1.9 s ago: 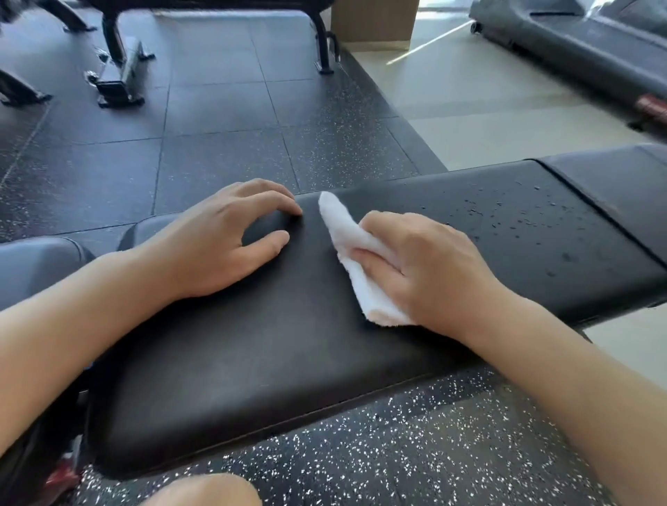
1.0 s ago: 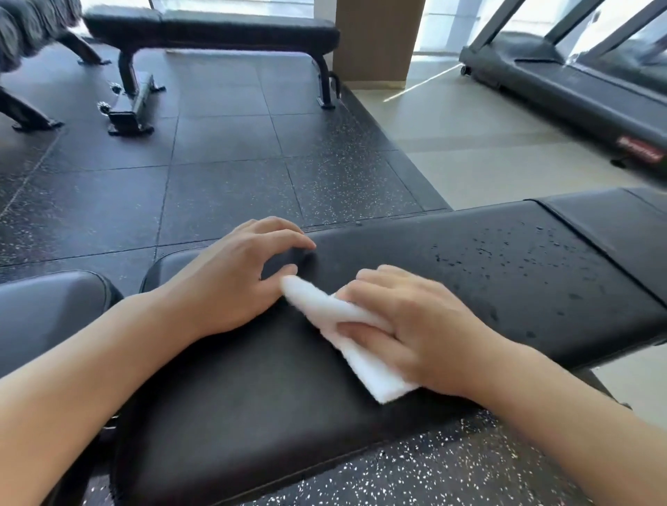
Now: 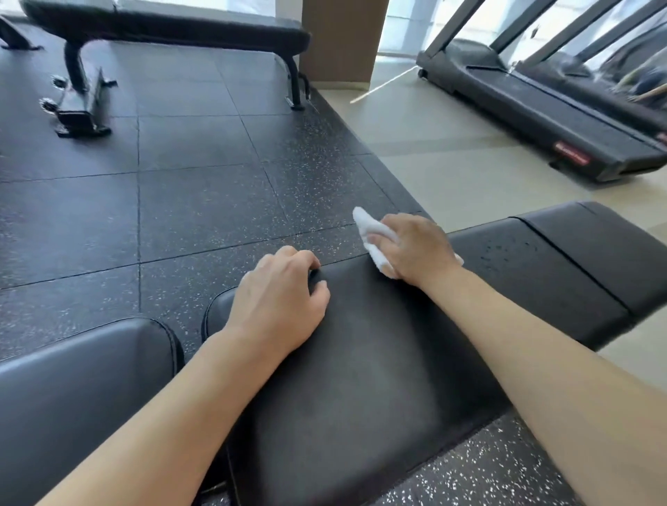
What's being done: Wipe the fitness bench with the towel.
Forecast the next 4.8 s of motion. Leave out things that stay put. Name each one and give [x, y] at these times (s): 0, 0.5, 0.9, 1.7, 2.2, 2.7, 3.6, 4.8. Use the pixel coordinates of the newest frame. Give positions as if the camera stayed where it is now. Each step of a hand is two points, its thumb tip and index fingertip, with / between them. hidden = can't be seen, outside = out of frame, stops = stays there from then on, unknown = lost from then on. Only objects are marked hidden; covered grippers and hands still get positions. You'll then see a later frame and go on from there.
white folded towel: [379, 240] [352, 280] [354, 281] [460, 358] [378, 249] [469, 355] [484, 348] [444, 394]
left hand: [322, 274]/[318, 266] [333, 275]/[326, 270] [327, 272]/[327, 275] [399, 318]/[390, 292] [375, 315]/[370, 289] [371, 313]/[370, 286] [402, 312]/[413, 292] [362, 314]/[372, 295]
right hand: [373, 231]/[390, 242] [341, 274]/[359, 279] [344, 272]/[362, 265] [452, 351]/[458, 345] [369, 244]/[387, 249] [469, 352]/[471, 344] [481, 348]/[480, 340] [438, 384]/[459, 389]

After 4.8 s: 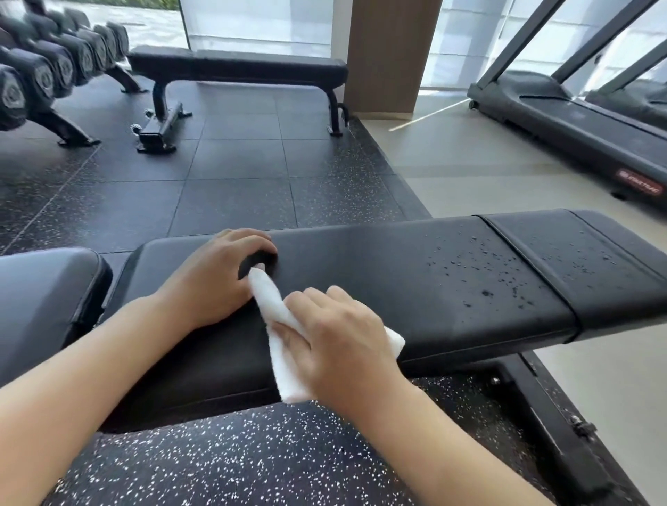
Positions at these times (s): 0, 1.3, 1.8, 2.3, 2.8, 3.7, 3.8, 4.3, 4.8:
white folded towel: [286, 334] [312, 331] [355, 229] [370, 280] [335, 308] [388, 237] [368, 226] [413, 258] [414, 294]
left hand: [257, 270]/[274, 256] [285, 280]/[300, 267] [286, 281]/[299, 264] [285, 280]/[299, 263] [284, 281]/[296, 263] [284, 280]/[294, 267] stops
right hand: [283, 324]/[302, 333] [314, 320]/[323, 319] [356, 222]/[356, 210] [366, 274]/[380, 264] [327, 303]/[344, 301] [380, 231]/[379, 218] [365, 222]/[361, 190] [409, 244]/[415, 240] [405, 281]/[425, 284]

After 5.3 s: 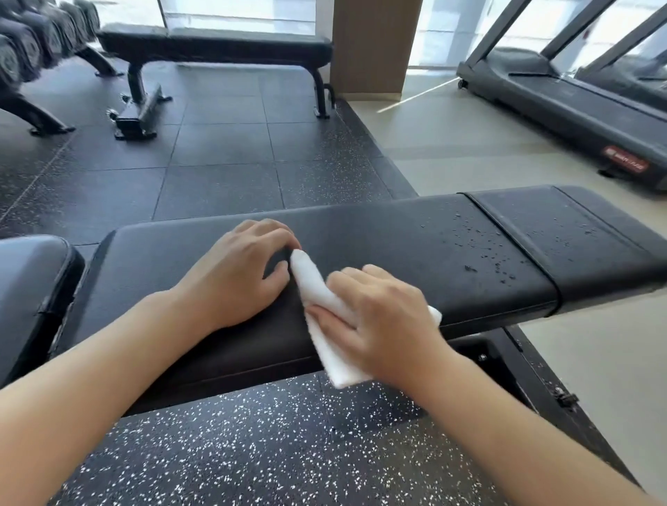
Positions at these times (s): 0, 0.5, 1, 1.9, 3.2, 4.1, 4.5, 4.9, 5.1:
white folded towel: [329, 316] [339, 291] [455, 279] [361, 196] [418, 306] [466, 234] [396, 254] [414, 190] [375, 206]
left hand: [283, 266]/[297, 255] [318, 257]/[330, 249] [372, 262]/[384, 252] [357, 255]/[357, 247] [366, 254]/[368, 237] [373, 257]/[369, 241] [365, 259]/[363, 245] [370, 255]/[366, 242] [365, 259]/[366, 245]
right hand: [315, 304]/[347, 311] [330, 274]/[341, 266] [445, 268]/[470, 282] [356, 188]/[370, 200] [404, 290]/[442, 301] [458, 220]/[481, 233] [384, 245]/[413, 247] [415, 180]/[417, 186] [373, 196]/[388, 208]

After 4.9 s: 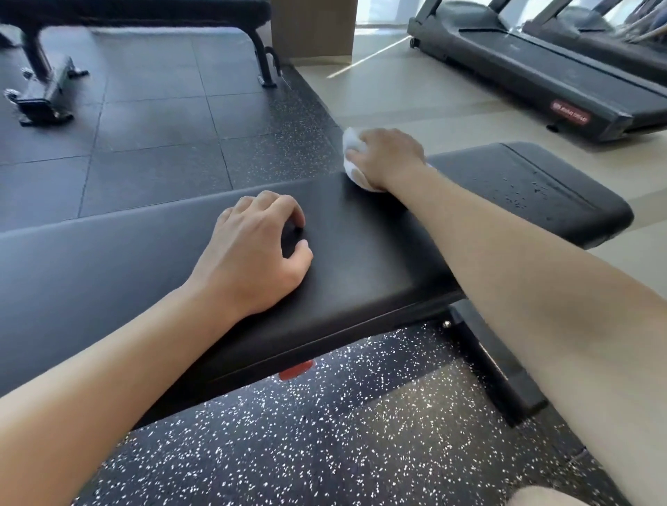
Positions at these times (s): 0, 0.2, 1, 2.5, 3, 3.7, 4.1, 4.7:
white folded towel: [357, 161] [312, 183] [384, 167] [368, 151] [436, 255] [416, 250] [331, 166] [282, 199]
left hand: [305, 241]/[300, 227] [301, 247]/[301, 230] [316, 238]/[312, 223] [354, 193]/[360, 185] [366, 195]/[372, 193] [341, 191]/[350, 185] [300, 191]/[300, 180] [238, 230]/[243, 201]
right hand: [357, 149]/[360, 156] [308, 172]/[327, 184] [380, 161]/[398, 174] [364, 143]/[366, 148] [425, 246]/[457, 251] [406, 243]/[436, 247] [321, 155]/[339, 164] [272, 186]/[273, 174]

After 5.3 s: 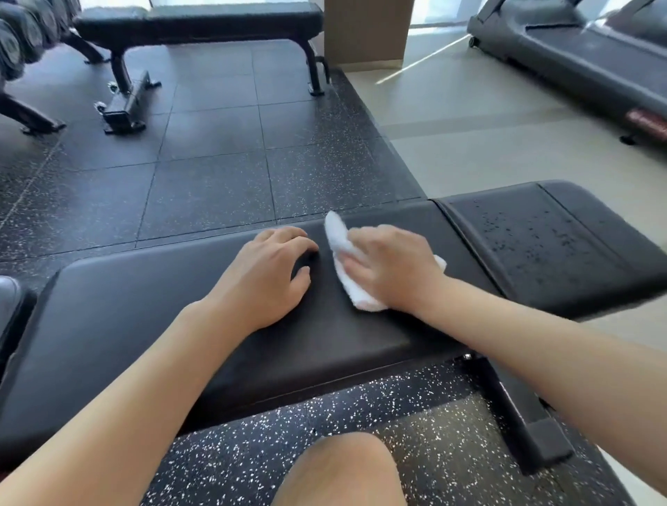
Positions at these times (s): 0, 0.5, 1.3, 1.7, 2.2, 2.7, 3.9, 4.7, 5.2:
white folded towel: [351, 262] [495, 315] [431, 213] [476, 259] [466, 249] [475, 209] [516, 277] [538, 293] [551, 242]
left hand: [305, 267]/[315, 248] [446, 248]/[459, 245] [408, 229]/[419, 219] [417, 232]/[427, 224] [424, 244]/[436, 236] [435, 247]/[453, 228] [477, 252]/[490, 240] [494, 256]/[501, 243] [494, 251]/[498, 243]
right hand: [343, 253]/[336, 226] [490, 297]/[517, 308] [425, 203]/[445, 216] [469, 249]/[498, 257] [461, 238]/[483, 237] [472, 196]/[476, 201] [499, 273]/[515, 264] [525, 282]/[558, 290] [543, 235]/[577, 242]

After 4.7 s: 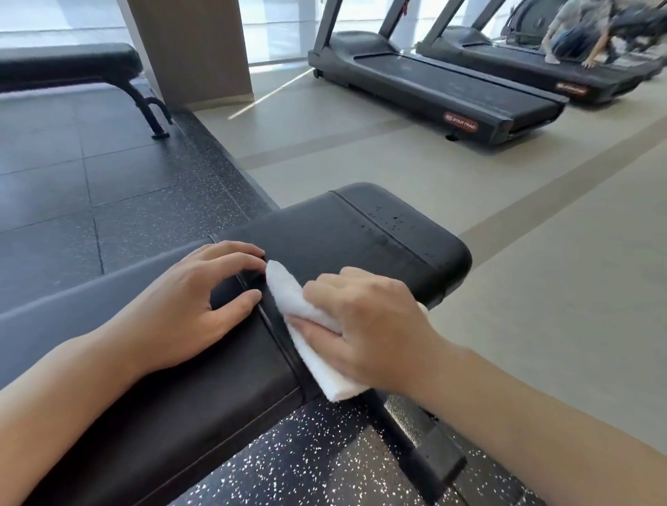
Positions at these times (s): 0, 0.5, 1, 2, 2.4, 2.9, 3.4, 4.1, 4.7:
white folded towel: [310, 330] [335, 255] [279, 247] [324, 225] [346, 290] [311, 311] [277, 214] [285, 220] [370, 226]
left hand: [258, 294]/[273, 273] [258, 287]/[270, 273] [223, 272]/[231, 251] [222, 286]/[237, 278] [245, 301]/[263, 295] [257, 292]/[273, 288] [252, 237]/[264, 234] [260, 253]/[270, 247] [295, 259]/[305, 245]
right hand: [296, 319]/[329, 319] [323, 249]/[360, 248] [266, 236]/[295, 245] [307, 213]/[313, 207] [337, 279]/[374, 289] [300, 303]/[309, 288] [270, 197]/[266, 186] [273, 204]/[275, 200] [358, 219]/[388, 224]

